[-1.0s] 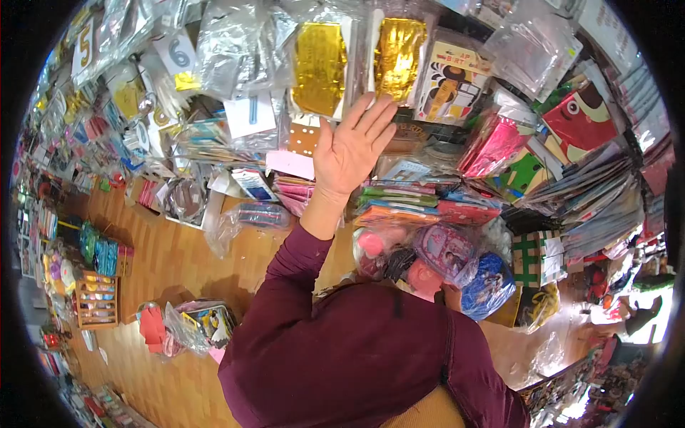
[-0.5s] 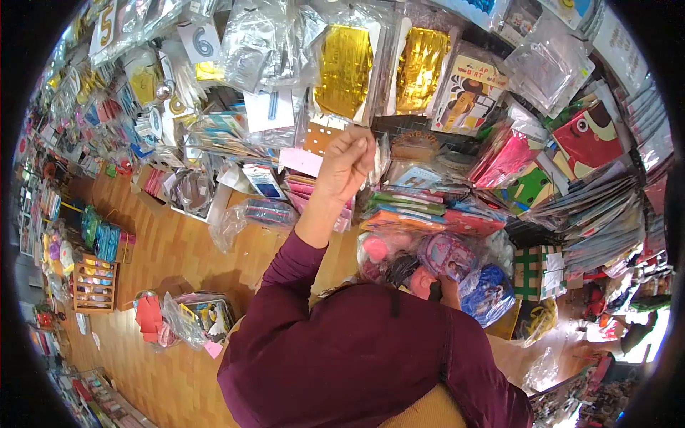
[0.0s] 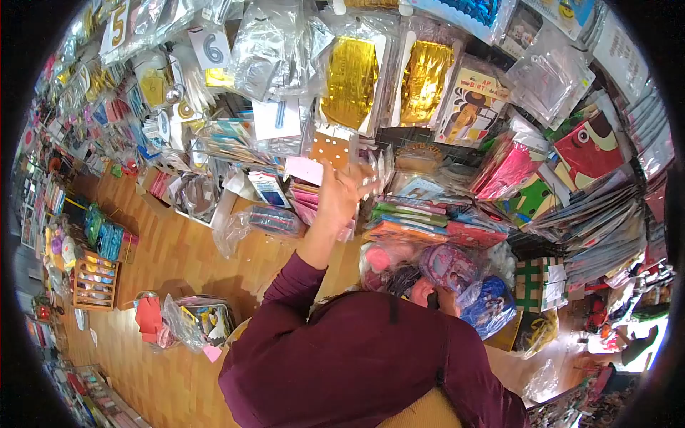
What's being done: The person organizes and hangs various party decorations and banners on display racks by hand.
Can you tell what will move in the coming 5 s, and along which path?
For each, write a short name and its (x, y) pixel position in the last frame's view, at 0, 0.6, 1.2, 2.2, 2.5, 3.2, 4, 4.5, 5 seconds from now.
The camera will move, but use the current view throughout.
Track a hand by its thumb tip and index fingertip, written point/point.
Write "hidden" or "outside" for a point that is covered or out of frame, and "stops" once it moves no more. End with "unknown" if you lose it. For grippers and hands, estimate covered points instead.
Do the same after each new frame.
dark gray cloth: (432, 300) (475, 239) (480, 209) hidden hidden hidden hidden hidden (464, 320)
left hand: (319, 159)/(352, 171) (402, 178)/(423, 170) (466, 231)/(474, 222) (393, 97)/(362, 67) (389, 90)/(363, 61) (383, 163)/(366, 144) (454, 87)/(452, 51) (429, 138)/(428, 108) (489, 124)/(496, 98)
right hand: (437, 286)/(435, 289) (483, 236)/(488, 223) (477, 204)/(475, 203) (463, 244)/(462, 247) (463, 260)/(464, 264) (455, 267)/(457, 269) (471, 287)/(475, 291) (465, 303)/(465, 307) (470, 309)/(469, 313)

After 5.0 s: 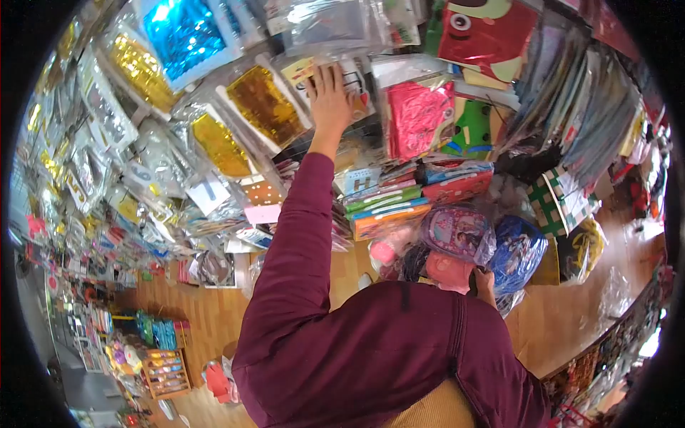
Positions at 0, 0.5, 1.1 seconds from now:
dark gray cloth: (473, 282) (483, 297) (474, 295)
left hand: (352, 91)/(337, 65) (354, 164)/(343, 142) (352, 173)/(362, 173)
right hand: (474, 268)/(478, 272) (484, 291)/(487, 294) (476, 282)/(479, 286)

